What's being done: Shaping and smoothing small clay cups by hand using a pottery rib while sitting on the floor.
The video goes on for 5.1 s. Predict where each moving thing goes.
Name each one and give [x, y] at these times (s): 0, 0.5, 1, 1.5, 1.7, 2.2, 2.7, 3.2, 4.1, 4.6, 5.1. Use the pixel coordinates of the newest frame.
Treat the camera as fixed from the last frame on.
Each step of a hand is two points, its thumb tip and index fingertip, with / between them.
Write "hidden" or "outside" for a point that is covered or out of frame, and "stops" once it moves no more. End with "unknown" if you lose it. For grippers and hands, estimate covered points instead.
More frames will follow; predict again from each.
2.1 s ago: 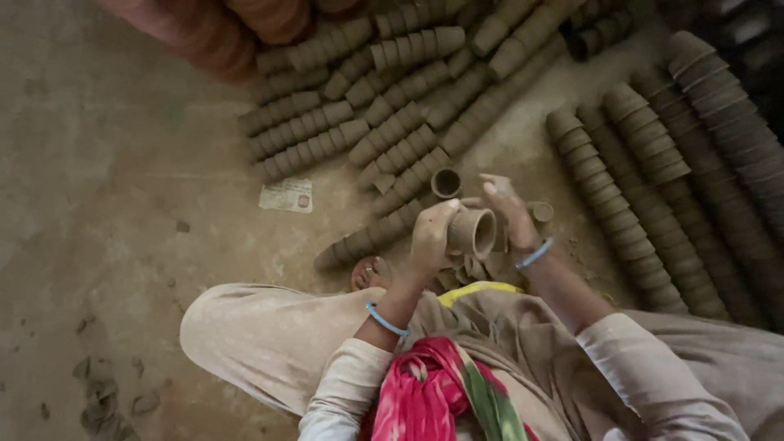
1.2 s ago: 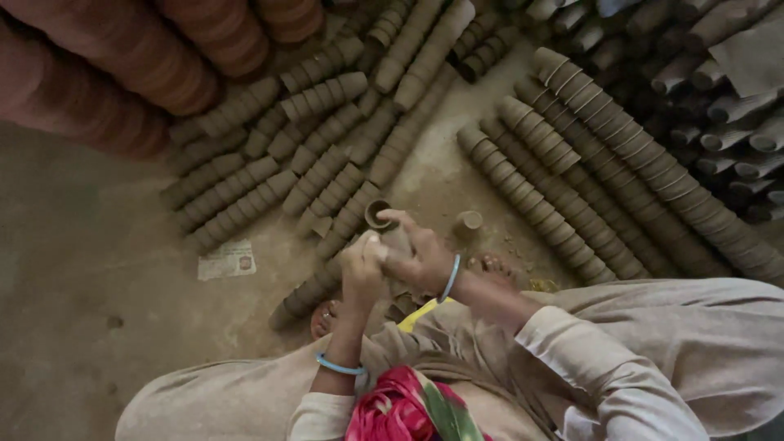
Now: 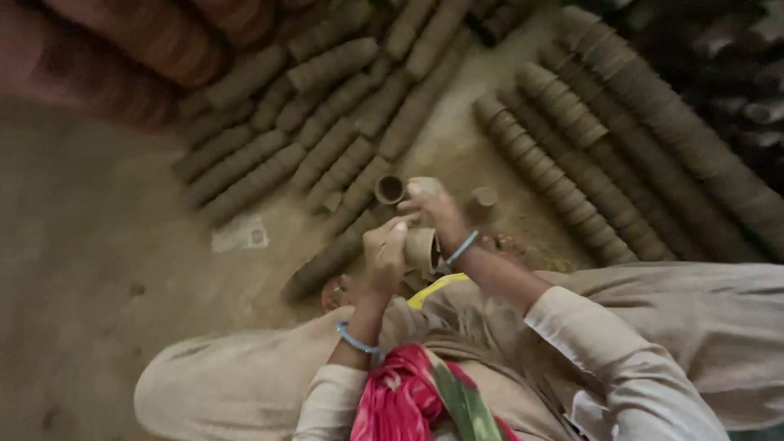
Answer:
curved pottery rib: [424, 196] [425, 196] [425, 219] [417, 242] [425, 231] [442, 200] [445, 204] [445, 204] [450, 201] [429, 207] [436, 202]
small clay cup: [420, 249] [416, 250] [396, 229] [398, 239] [404, 254] [416, 231] [405, 212] [400, 211] [407, 207] [405, 201] [432, 216]
left hand: [400, 228]/[412, 227] [402, 229]/[410, 239] [383, 212]/[401, 215] [382, 220]/[388, 234] [387, 224]/[393, 231] [405, 211]/[415, 201] [396, 209]/[398, 194] [389, 204]/[393, 179] [390, 202]/[393, 185] [390, 201]/[404, 202] [400, 227]/[369, 190]
right hand: [411, 198]/[410, 183] [404, 198]/[408, 176] [403, 232]/[407, 172] [401, 257]/[398, 214] [407, 235]/[398, 220] [421, 200]/[422, 174] [427, 198]/[423, 177] [427, 197]/[423, 180] [434, 179]/[432, 175] [409, 210]/[412, 175] [433, 225]/[434, 211]

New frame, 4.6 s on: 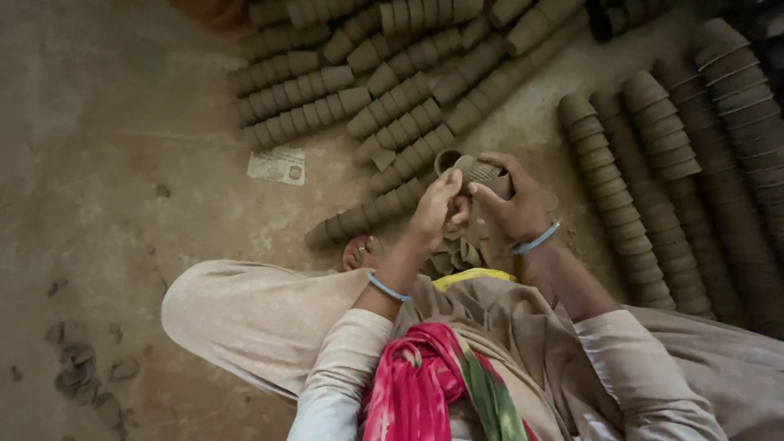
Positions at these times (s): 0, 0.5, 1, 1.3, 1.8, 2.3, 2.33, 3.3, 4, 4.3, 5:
curved pottery rib: [497, 191] [506, 188] [515, 185] [520, 183] [476, 184] [461, 246] [467, 237] [464, 204] [510, 202] [585, 176] [596, 167]
small clay cup: [479, 178] [486, 199] [485, 208] [494, 208] [494, 208] [494, 208] [494, 208] hidden hidden hidden hidden
small clay cup: [447, 162] [447, 162] [437, 166] [445, 183] [453, 210] [454, 212] [447, 203] [449, 218] [502, 248] [513, 217] [496, 203]
left hand: [456, 172]/[468, 177] [449, 199]/[431, 152] [456, 175]/[438, 151] [429, 160]/[448, 165] [460, 202]/[464, 202] [420, 174]/[444, 185] [414, 171]/[437, 181] [446, 190]/[454, 199] [490, 217]/[489, 218] [519, 220]/[507, 201] [469, 198]/[454, 151]
right hand: [475, 188]/[491, 152] [481, 208]/[487, 193] [484, 202]/[495, 178] [508, 163]/[524, 129] [460, 187]/[459, 154] [488, 180]/[464, 175] [492, 179]/[471, 174] [447, 218]/[447, 182] [504, 165]/[492, 164] [623, 125]/[609, 122] [607, 130]/[608, 114]

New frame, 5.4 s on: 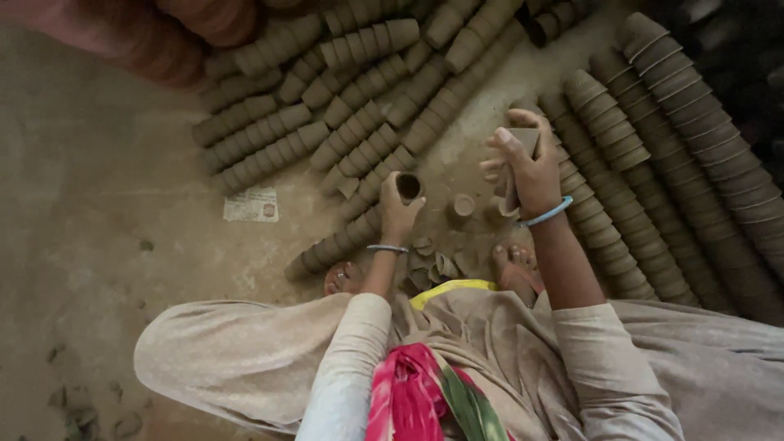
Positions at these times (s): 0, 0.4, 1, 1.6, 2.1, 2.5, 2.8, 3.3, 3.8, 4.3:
curved pottery rib: [516, 162] [454, 195] [429, 200] [395, 206] [419, 222] [425, 215] [431, 209] [431, 186] [417, 211] hidden
small clay cup: [407, 187] [405, 187] [336, 196] [365, 212] [393, 234] [392, 234] [405, 239] [399, 224] [397, 233] [406, 223]
small clay cup: hidden [433, 191] [421, 214] hidden hidden hidden hidden hidden hidden hidden
left hand: [422, 197]/[397, 170] [397, 190]/[397, 170] [317, 182]/[340, 176] [355, 190]/[369, 190] [389, 203]/[393, 211] [413, 224]/[412, 217] [400, 213]/[409, 219] [380, 204]/[394, 204] [387, 205]/[396, 207] [406, 217]/[409, 215]
right hand: [502, 132]/[512, 113] [437, 192]/[446, 169] [425, 222]/[419, 204] [379, 212]/[391, 145] [401, 202]/[395, 185] [370, 262]/[361, 208] [412, 178]/[405, 175] [412, 175]/[420, 138] [398, 207]/[394, 179] [382, 236]/[377, 196]

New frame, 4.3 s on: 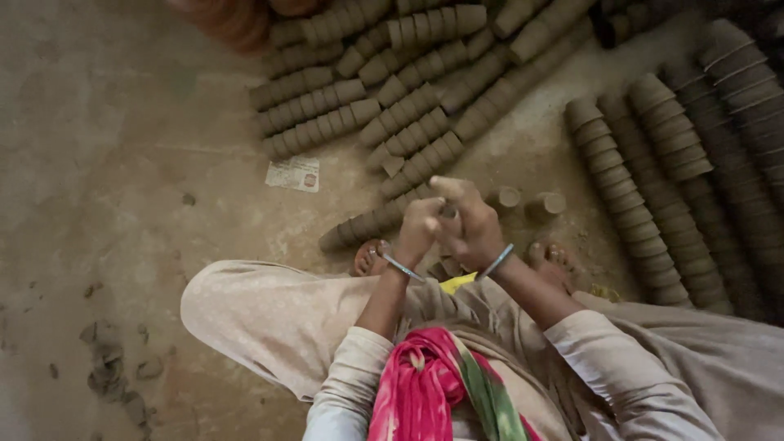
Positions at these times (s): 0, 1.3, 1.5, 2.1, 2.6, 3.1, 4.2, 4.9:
curved pottery rib: hidden [613, 152] [599, 152] hidden hidden [487, 210] [489, 206] [473, 205]
small clay cup: [448, 220] [531, 199] stops
small clay cup: hidden hidden [457, 218] [453, 208] [457, 205] [473, 235] [464, 229] [455, 215]
left hand: [446, 215]/[448, 213] [467, 217]/[469, 189] [456, 223]/[463, 207] [465, 189]/[476, 190] [447, 191]/[448, 197] [463, 208]/[473, 205] [449, 197]/[463, 206] [446, 189]/[450, 199]
right hand: [425, 231]/[427, 190] [639, 113]/[636, 95] [622, 113]/[620, 95] [438, 244]/[448, 186] [461, 198]/[462, 170] [473, 177]/[470, 163] [479, 172]/[476, 159] [456, 198]/[459, 164]

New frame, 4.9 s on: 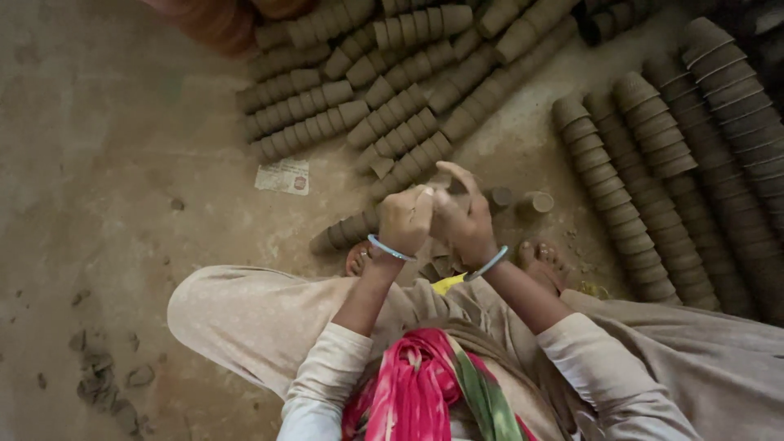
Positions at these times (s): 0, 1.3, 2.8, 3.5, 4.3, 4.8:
curved pottery rib: [453, 211] [459, 207] hidden [475, 207] [486, 195] [480, 196]
small clay cup: [437, 220] [442, 222] [444, 218] [440, 222] [433, 181] [435, 190]
left hand: [428, 196]/[432, 205] [429, 187]/[433, 199] [430, 183]/[450, 189] [423, 189]/[443, 205] [397, 168]/[445, 186] [414, 167]/[449, 189]
right hand: [436, 204]/[439, 170] [451, 188]/[448, 175] [430, 232]/[444, 161] [460, 178]/[459, 161] [473, 173]/[472, 155] [464, 189]/[464, 152]

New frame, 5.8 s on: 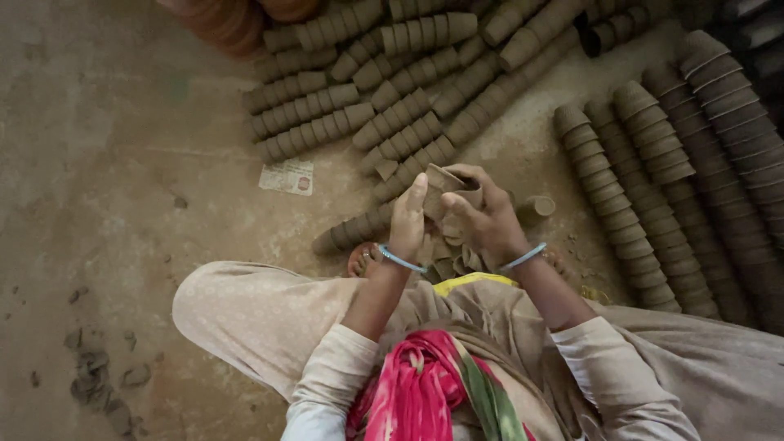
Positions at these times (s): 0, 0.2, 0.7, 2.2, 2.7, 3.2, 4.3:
curved pottery rib: [464, 203] [468, 196] [485, 187] [506, 203] [545, 179] [478, 200] [476, 202]
small clay cup: [442, 190] [447, 190] [458, 197] [475, 208] [462, 188] [450, 184] [440, 190]
left hand: [420, 177]/[446, 177] [436, 187]/[446, 184] [463, 199]/[460, 188] [454, 208]/[457, 212] [433, 178]/[463, 178] [435, 182]/[447, 180] [432, 177]/[438, 185]
right hand: [447, 197]/[450, 169] [452, 191]/[453, 167] [471, 177]/[471, 149] [485, 168]/[484, 172] [548, 133]/[537, 135] [457, 188]/[468, 169] [460, 193]/[458, 180]

